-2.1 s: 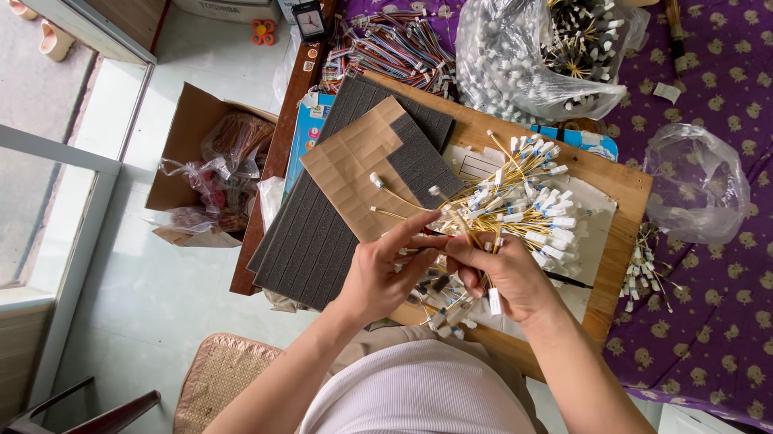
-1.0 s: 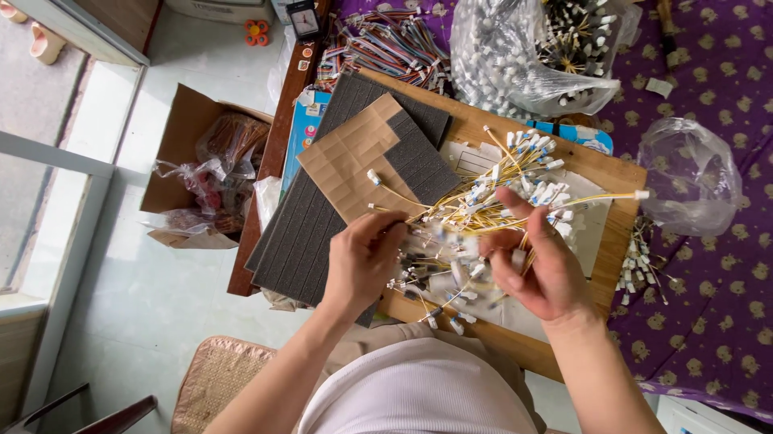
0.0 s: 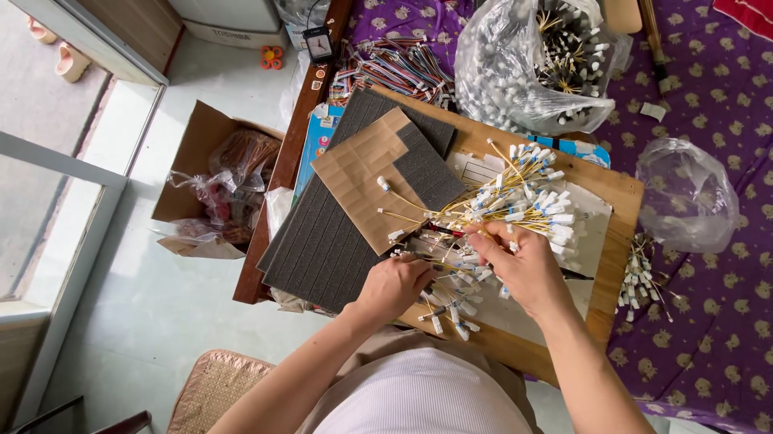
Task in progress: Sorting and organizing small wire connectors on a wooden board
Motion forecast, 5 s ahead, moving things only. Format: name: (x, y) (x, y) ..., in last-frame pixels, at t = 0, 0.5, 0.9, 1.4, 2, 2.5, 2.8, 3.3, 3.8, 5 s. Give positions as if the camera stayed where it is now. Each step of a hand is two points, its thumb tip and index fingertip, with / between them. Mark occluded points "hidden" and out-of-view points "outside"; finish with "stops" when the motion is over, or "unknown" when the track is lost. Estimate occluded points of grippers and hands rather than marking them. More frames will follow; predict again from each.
bunch of yellow wires with white connectors: (510, 248) (482, 235) (486, 243) (482, 243) (482, 243) (482, 244) (490, 235) (497, 241) (499, 247) (503, 288)
small gray foam square: hidden hidden hidden (398, 152) (439, 244) (439, 243) (447, 232) (450, 244) (453, 234) hidden
yellow wire with white connectors: hidden hidden hidden hidden hidden hidden (444, 226) (441, 234) (439, 238) (464, 239)
left hand: (431, 276)/(426, 277) (431, 263)/(433, 264) (418, 174)/(405, 158) (415, 161)/(395, 148) (445, 240)/(414, 193) (448, 230)/(409, 195) (434, 234)/(435, 255) (449, 248)/(449, 228) (419, 215)/(439, 200) (476, 240)/(479, 239)
right hand: (471, 235)/(468, 233) (452, 229)/(459, 229) (461, 244)/(456, 234) (460, 241)/(452, 229) (465, 236)/(453, 226) (461, 235)/(450, 226) (465, 231)/(458, 229) (468, 235)/(465, 239) (470, 244)/(468, 245) (478, 224)/(451, 232)

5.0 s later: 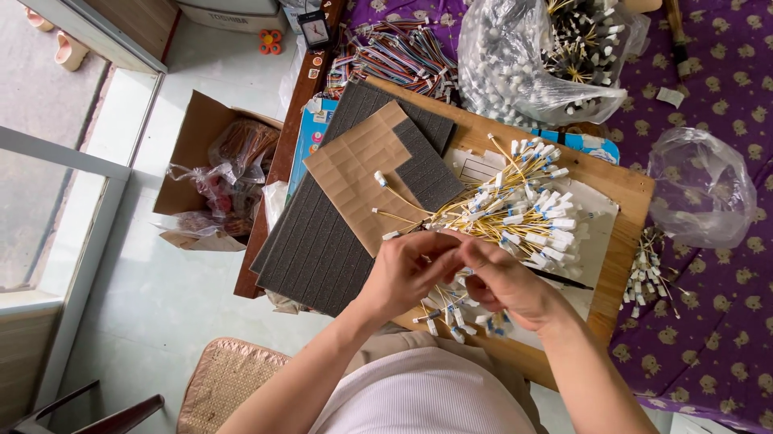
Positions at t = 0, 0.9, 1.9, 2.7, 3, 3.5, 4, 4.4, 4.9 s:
bunch of yellow wires with white connectors: (493, 301) (480, 242) (482, 239) (494, 233) (486, 247) (492, 260) (491, 248) (508, 237) (484, 237)
yellow wire with white connectors: hidden hidden hidden (436, 236) (424, 249) (417, 238) (440, 254) (413, 262) hidden
left hand: (463, 255)/(466, 253) (415, 184)/(402, 161) (436, 247)/(403, 197) (417, 241)/(417, 248) (419, 222)/(444, 228) (420, 236)/(429, 219) (439, 259)/(435, 202) (419, 262)/(429, 248) (413, 205)/(411, 212)
right hand: (466, 237)/(442, 239) (448, 245)/(444, 235) (451, 249)/(446, 235) (451, 239)/(451, 236) (445, 254)/(447, 253) (446, 251)/(442, 250) (446, 254)/(450, 259) (477, 226)/(469, 222) (442, 237)/(440, 229)

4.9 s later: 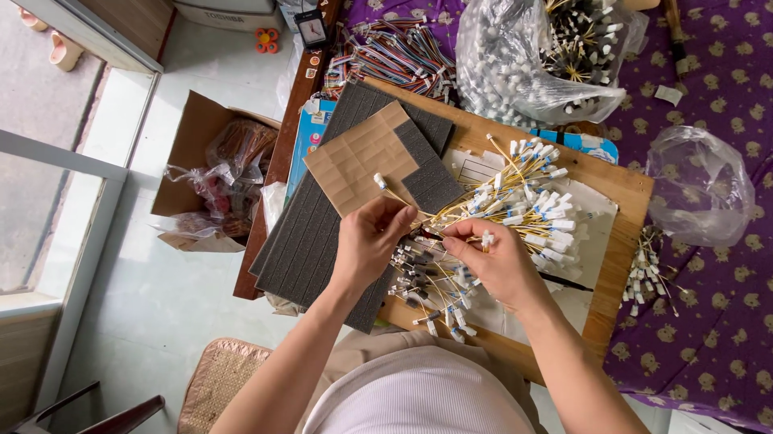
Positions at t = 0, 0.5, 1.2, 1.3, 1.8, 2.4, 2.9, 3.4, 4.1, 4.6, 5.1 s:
bunch of yellow wires with white connectors: (487, 241) (474, 247) (478, 247) (478, 248) (477, 247) (482, 245) (494, 254) (493, 252) (501, 248) (500, 257) (494, 255)
small gray foam square: hidden hidden (400, 194) (414, 231) (435, 245) (432, 245) (442, 237) (435, 231) (440, 243) stops
left hand: (415, 209)/(413, 215) (419, 187)/(414, 175) (403, 196)/(389, 168) (413, 233)/(398, 188) (434, 250)/(410, 204) (428, 239)/(394, 206) (409, 214)/(449, 230) (431, 231)/(436, 229) (446, 261)/(436, 223) (409, 212)/(428, 212) (434, 261)/(434, 198)
right hand: (444, 240)/(442, 233) (445, 252)/(445, 239) (442, 245)/(441, 237) (442, 246)/(440, 237) (450, 248)/(441, 235) (449, 250)/(447, 239) (443, 253)/(445, 251) (444, 252)/(449, 255) (453, 245)/(453, 242) (450, 251)/(450, 251) (449, 254)/(450, 257)

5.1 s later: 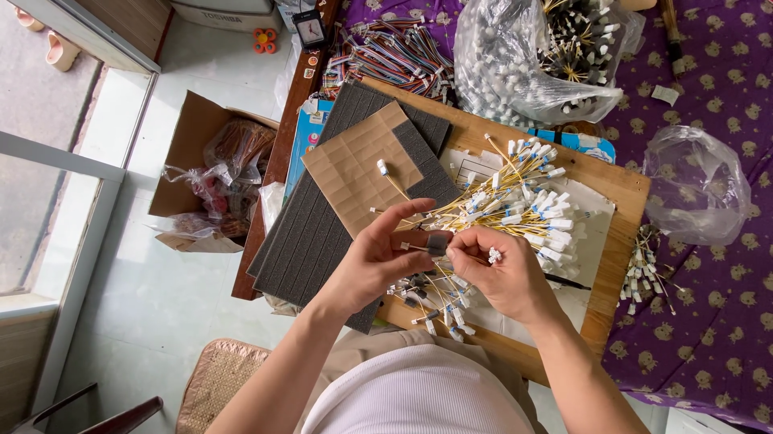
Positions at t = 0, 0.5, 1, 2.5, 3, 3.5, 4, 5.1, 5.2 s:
bunch of yellow wires with white connectors: (494, 256) (492, 250) (484, 255) (457, 239) (458, 242) (462, 243) (461, 245) (472, 256) (476, 260)
small gray foam square: hidden hidden hidden hidden hidden (403, 165) (433, 251) stops
left hand: (434, 261)/(433, 199) (434, 265)/(437, 207) (435, 264)/(428, 234) (404, 204)/(406, 217) (413, 142)/(398, 125) (404, 171)/(387, 144) (437, 249)/(433, 253) (436, 262)/(446, 237) (436, 266)/(437, 225)
right hand: (449, 254)/(450, 258) (444, 249)/(446, 260) (440, 261)/(432, 265) (447, 247)/(450, 237) (444, 243)/(446, 240) (446, 249)/(440, 239) (441, 247)/(439, 239) (447, 258)/(444, 256) (444, 256)/(441, 253)

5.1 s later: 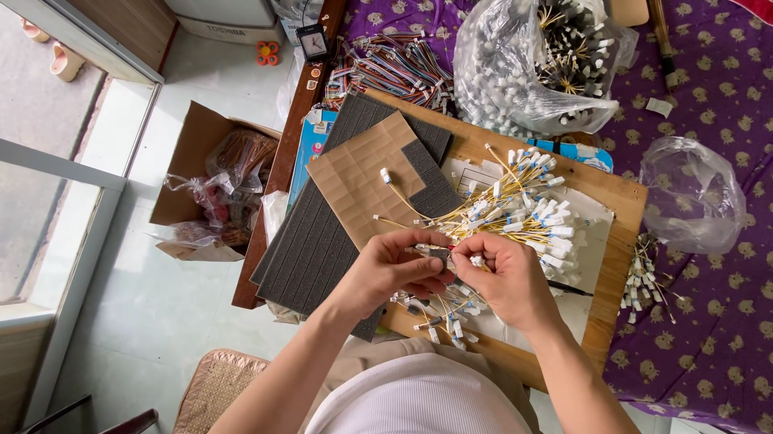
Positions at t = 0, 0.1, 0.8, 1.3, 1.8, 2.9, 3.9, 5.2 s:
bunch of yellow wires with white connectors: (477, 260) (481, 265) (473, 255) (458, 251) (459, 251) (463, 253) (463, 255) (480, 266)
small gray foam square: hidden hidden hidden hidden hidden (410, 137) (436, 257) (439, 251)
yellow wire with white connectors: (429, 250) (426, 250) (418, 262) (411, 267) hidden hidden hidden hidden
left hand: (442, 266)/(452, 242) (442, 271)/(443, 230) (442, 275)/(436, 219) (431, 265)/(424, 254) (412, 225)/(409, 236) (424, 148)/(408, 135) (438, 249)/(412, 213) (404, 224)/(426, 215)
right hand: (453, 262)/(449, 260) (450, 261)/(447, 257) (447, 266)/(444, 265) (457, 256)/(448, 240) (444, 248)/(438, 238) (449, 253)/(443, 237) (448, 251)/(441, 242) (455, 261)/(453, 262)

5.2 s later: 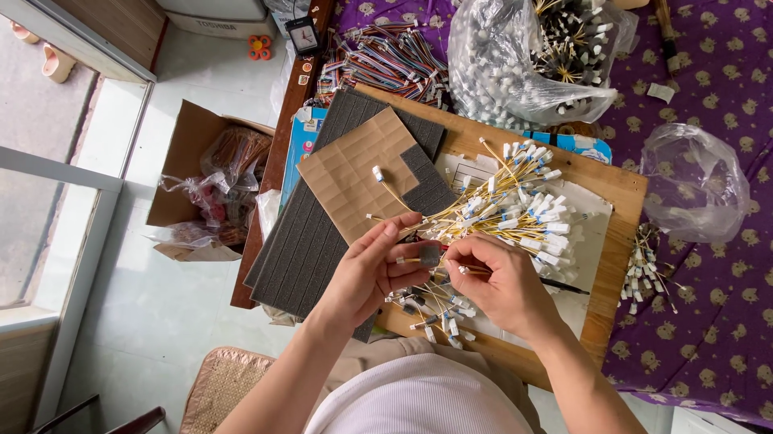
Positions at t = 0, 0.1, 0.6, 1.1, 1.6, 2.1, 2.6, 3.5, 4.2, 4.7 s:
small gray foam square: hidden hidden hidden hidden hidden (408, 153) (422, 256) (431, 250) (430, 251) (435, 266)
yellow wire with white connectors: (415, 259) (426, 259) (450, 279) hidden hidden hidden hidden hidden hidden hidden
yellow wire with white connectors: hidden hidden hidden hidden (482, 324) (487, 324) (485, 321) (483, 320) (447, 261) (442, 267)
left hand: (393, 228)/(417, 217) (417, 253)/(418, 212) (432, 280)/(428, 268) (419, 243)/(420, 241) (410, 173)/(397, 157) (416, 175)/(394, 154) (421, 267)/(420, 264) (421, 252)/(437, 277) (401, 236)/(416, 218) (441, 279)/(434, 223)
right hand: (446, 265)/(444, 266) (450, 264)/(447, 267) (482, 229)/(464, 231) (432, 258)/(417, 237) (436, 252)/(437, 236) (438, 252)/(436, 241) (446, 258)/(437, 249) (446, 250)/(440, 250) (445, 261)/(438, 263) (447, 267)/(450, 281)

